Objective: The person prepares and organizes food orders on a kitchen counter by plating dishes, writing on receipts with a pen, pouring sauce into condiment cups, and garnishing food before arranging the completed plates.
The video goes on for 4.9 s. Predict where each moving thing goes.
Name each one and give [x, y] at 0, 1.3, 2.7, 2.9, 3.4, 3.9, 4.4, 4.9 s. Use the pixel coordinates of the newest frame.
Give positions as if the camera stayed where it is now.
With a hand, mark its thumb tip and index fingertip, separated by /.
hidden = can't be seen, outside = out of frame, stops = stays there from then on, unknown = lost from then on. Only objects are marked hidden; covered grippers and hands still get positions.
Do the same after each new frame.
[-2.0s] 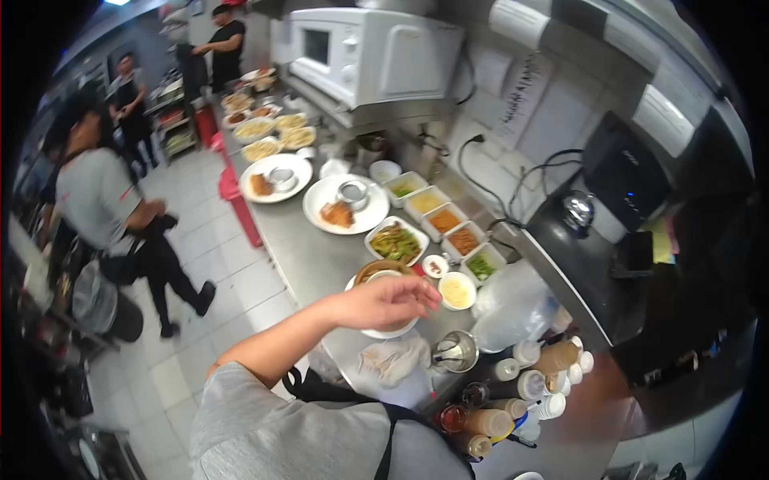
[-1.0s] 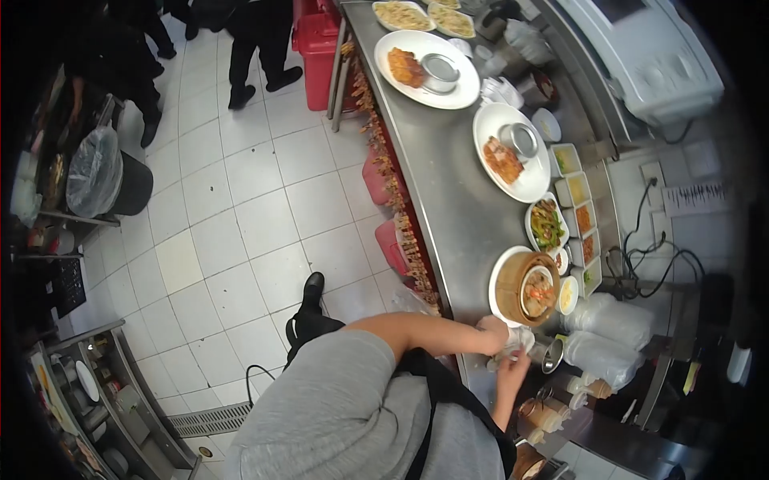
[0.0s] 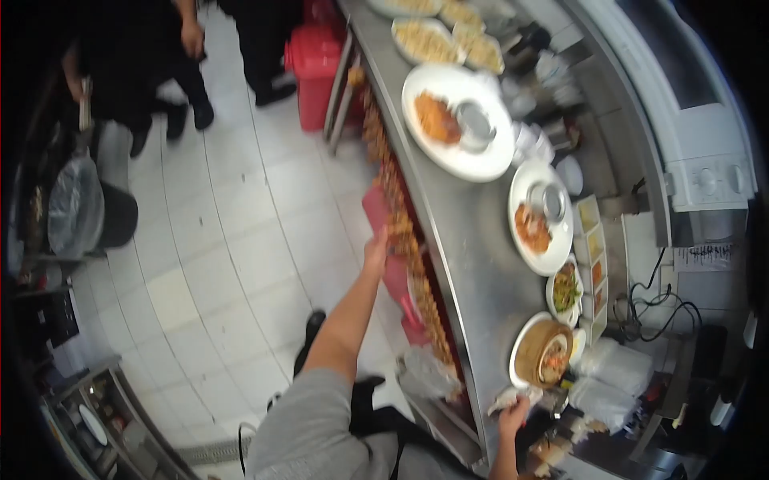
white wiping cloth: [514, 398] [536, 438] [527, 403] stops
wooden clothespin: [393, 229] outside hidden hidden hidden hidden hidden hidden
long printed order receipt: hidden hidden hidden hidden [652, 373] [592, 258] [532, 144] [529, 139]
left hand: [383, 228]/[389, 230] outside/[576, 477] unknown
right hand: [511, 407]/[517, 397] outside outside/[590, 479] outside unknown

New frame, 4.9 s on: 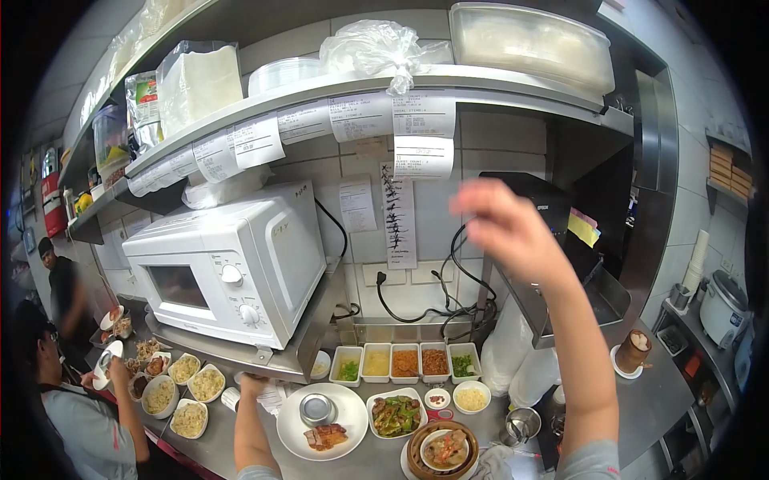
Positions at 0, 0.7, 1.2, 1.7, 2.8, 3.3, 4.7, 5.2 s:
curled printed order receipt: [423, 137] [515, 142] [519, 144] [523, 146] hidden hidden [518, 139] [518, 139]
square white bowl of fried rice: [189, 420] [189, 420] [189, 420] [189, 420] [189, 420] [189, 420] outside outside
left hand: [269, 377]/[261, 371] [272, 375]/[261, 370] [284, 394]/[272, 388] [310, 398]/[304, 395] outside/[359, 478] [171, 432]/[175, 432] outside outside
right hand: [474, 237]/[461, 213] [542, 125]/[529, 104] [538, 119]/[527, 102] [549, 131]/[545, 111] [318, 453]/[314, 462] [220, 435]/[219, 433] [519, 432]/[521, 429] [528, 446]/[536, 432]

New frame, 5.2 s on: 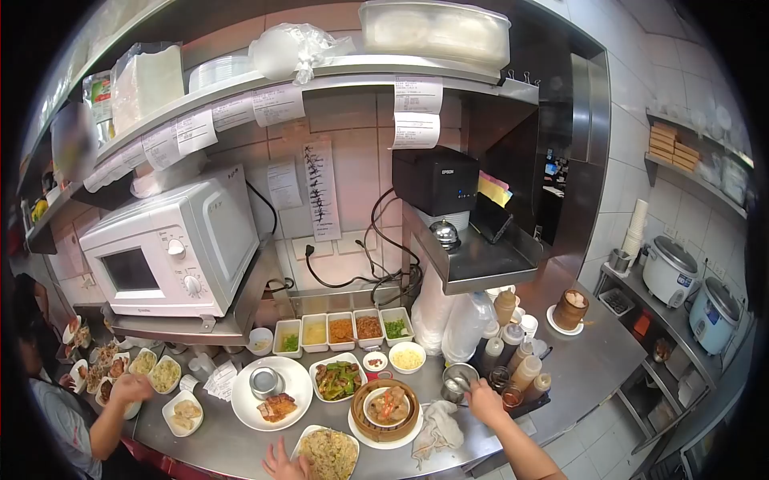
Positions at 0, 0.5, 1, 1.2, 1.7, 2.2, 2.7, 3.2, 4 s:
small metal tongs: [459, 383] [355, 437] [341, 439] [325, 445] [346, 450] [355, 446] [343, 455] [353, 445] [352, 441]
left hand: [309, 461]/[292, 448] [314, 452]/[314, 436] [294, 461]/[303, 462] [301, 468]/[310, 466] outside/[296, 453] [327, 464]/[287, 436] [308, 432]/[321, 431] [309, 430]/[321, 428] [309, 446]/[306, 439]
right hand: [467, 397]/[473, 383] [373, 452]/[371, 434] [357, 452]/[353, 439] [340, 453]/[338, 441] [355, 456]/[353, 445] [364, 456]/[362, 444] [354, 464]/[354, 451] [357, 457]/[357, 448] [360, 452]/[360, 441]

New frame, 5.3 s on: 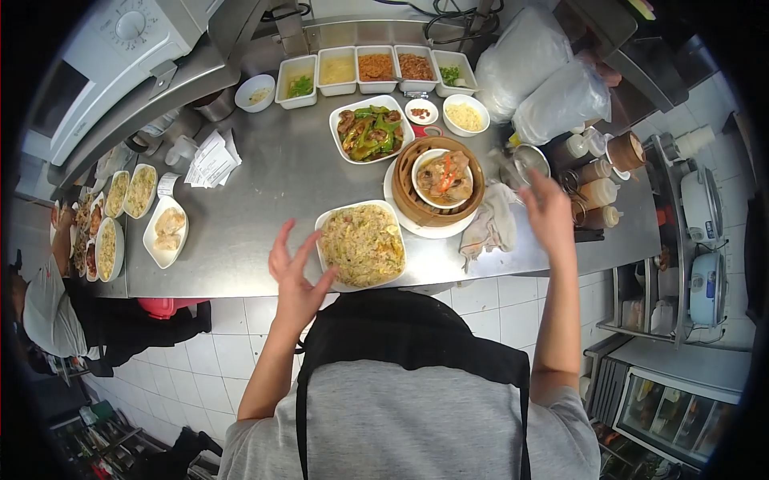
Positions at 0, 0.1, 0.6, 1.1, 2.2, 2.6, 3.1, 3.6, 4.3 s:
white wiping cloth: [489, 224] [489, 224] [489, 224] [484, 225] [342, 206] [278, 153] [247, 195] [253, 240] [375, 260]
square white bowl of fried rice: [361, 245] [361, 245] [354, 243] [275, 177] [266, 188] [174, 304] [177, 312] [189, 299] [257, 178]
small metal tongs: [517, 172] [533, 163] [535, 175] stops
left hand: [327, 265]/[319, 236] [315, 264]/[301, 237] [331, 280]/[332, 256] [263, 214]/[272, 205] [252, 220]/[256, 208] [178, 352]/[172, 327] [183, 362]/[177, 337] [191, 347]/[186, 324] [252, 213]/[252, 199]
right hand: [519, 194]/[526, 175] [532, 176]/[543, 167] [437, 253]/[425, 245] [499, 226]/[501, 219] [335, 233]/[323, 207] [262, 176]/[252, 159] [256, 197]/[243, 189] [251, 240]/[246, 240] [386, 287]/[367, 277]

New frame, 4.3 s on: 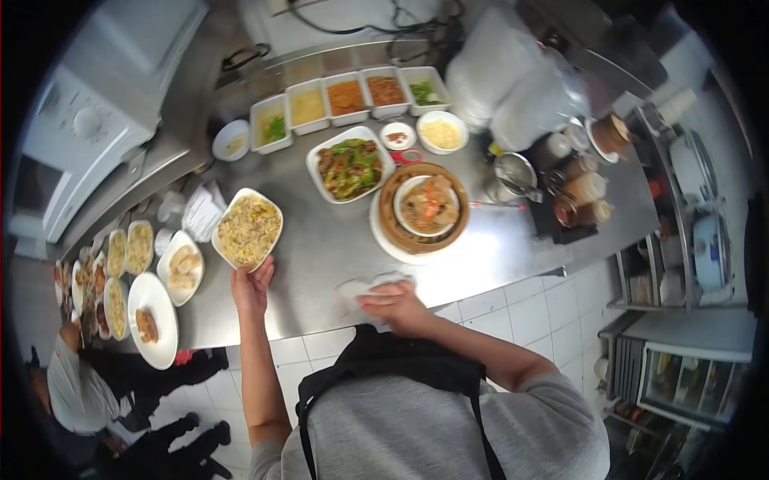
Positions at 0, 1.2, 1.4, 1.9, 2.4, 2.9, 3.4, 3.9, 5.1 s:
white wiping cloth: [373, 294] [488, 258] [485, 247] [364, 225] [541, 263] [479, 250] [465, 302] [543, 254] [543, 254]
bamboo steamer of chili-topped meat on a white plate: [423, 208] [338, 304] [319, 313] [318, 312] [369, 274] [410, 250] [410, 249] [427, 248] [490, 234]
red-capped pen: [497, 205] [449, 167] [452, 184] stops
left hand: [249, 266]/[247, 250] [318, 334]/[303, 319] [303, 342]/[289, 328] [300, 341]/[290, 325] [345, 304]/[332, 283] [398, 304]/[356, 234] [399, 302]/[360, 234] [395, 261]/[386, 239] [475, 249]/[451, 233]
right hand: [387, 318]/[368, 311] [455, 194]/[455, 177] [472, 262]/[471, 241] [355, 251]/[354, 224] [544, 264]/[553, 249] [479, 235]/[477, 224] [463, 286]/[458, 278] [576, 200]/[581, 195] [585, 216]/[581, 210]

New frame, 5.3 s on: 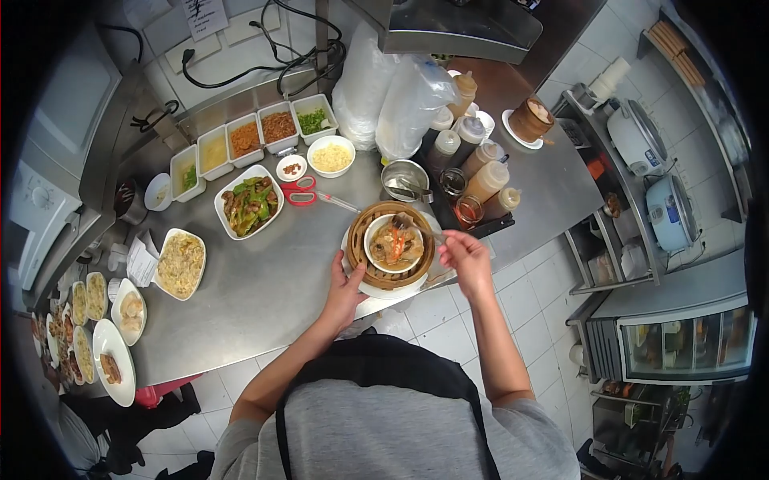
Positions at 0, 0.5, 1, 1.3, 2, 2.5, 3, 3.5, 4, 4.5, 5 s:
square white bowl of fried rice: [180, 264] [180, 264] [180, 264] [180, 264] [180, 264] [180, 264] [180, 264] [179, 264] [183, 263] [194, 290] [228, 334]
bamboo steamer of chili-topped meat on a white plate: [390, 246] [391, 245] [372, 251] [372, 251] [372, 251] [372, 251] [372, 251] [372, 251] [372, 255] [359, 249] [349, 249]
small metal sauce spoon: [421, 229] [420, 237] [463, 188] hidden hidden hidden hidden hidden hidden hidden hidden
translucent squeeze bottle of dark sauce: [443, 149] [443, 149] [443, 149] [443, 149] [485, 154] [399, 257] [477, 177] [455, 145] [446, 152] stops
left hand: [362, 264]/[342, 251] [362, 264]/[340, 251] [344, 268]/[335, 252] [350, 267]/[340, 249] [297, 270]/[294, 260] [265, 297]/[265, 286] [270, 299]/[270, 286] [191, 295]/[190, 290] [180, 290]/[190, 280] [180, 323]/[205, 314] [231, 383]/[240, 362]
right hand: [450, 238]/[445, 232] [452, 245]/[446, 238] [475, 192]/[477, 182] [460, 169]/[473, 160] [507, 137]/[496, 124] [407, 279]/[403, 252] [464, 183]/[471, 149] [440, 151]/[458, 128] [401, 281]/[400, 279] [393, 275]/[396, 264] [398, 266]/[394, 252]

